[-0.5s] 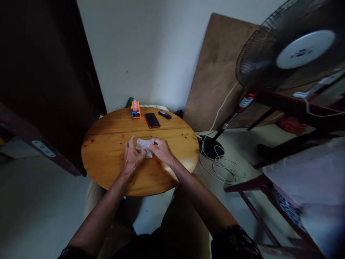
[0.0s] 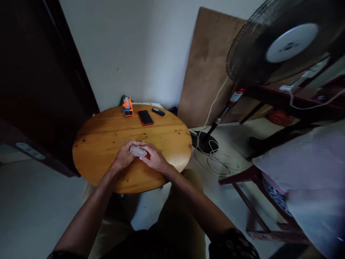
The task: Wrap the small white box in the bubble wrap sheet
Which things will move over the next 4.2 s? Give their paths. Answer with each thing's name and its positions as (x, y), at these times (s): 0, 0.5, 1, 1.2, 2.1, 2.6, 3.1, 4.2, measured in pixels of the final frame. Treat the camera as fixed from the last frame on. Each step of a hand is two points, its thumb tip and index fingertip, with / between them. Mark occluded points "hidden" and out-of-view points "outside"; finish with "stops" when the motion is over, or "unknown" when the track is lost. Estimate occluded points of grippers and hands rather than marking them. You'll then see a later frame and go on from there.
bubble wrap sheet: (138, 151) (139, 150) (140, 143) (140, 143) (138, 145) (138, 145) (138, 146) (138, 150)
left hand: (136, 153)/(139, 147) (139, 151)/(139, 145) (140, 147)/(136, 138) (139, 148)/(133, 141) (140, 151)/(139, 148) (140, 152)/(137, 142) (140, 150)/(137, 145) (138, 148)/(134, 146)
right hand: (141, 156)/(137, 149) (144, 150)/(139, 146) (145, 148)/(147, 139) (144, 149)/(146, 145) (140, 146)/(137, 148) (144, 139)/(146, 139) (138, 142)/(140, 141) (140, 155)/(137, 145)

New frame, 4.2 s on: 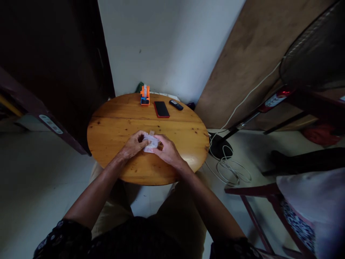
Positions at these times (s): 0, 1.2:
left hand: (151, 141)/(147, 138) (150, 144)/(148, 129)
right hand: (151, 149)/(149, 137) (150, 129)/(153, 137)

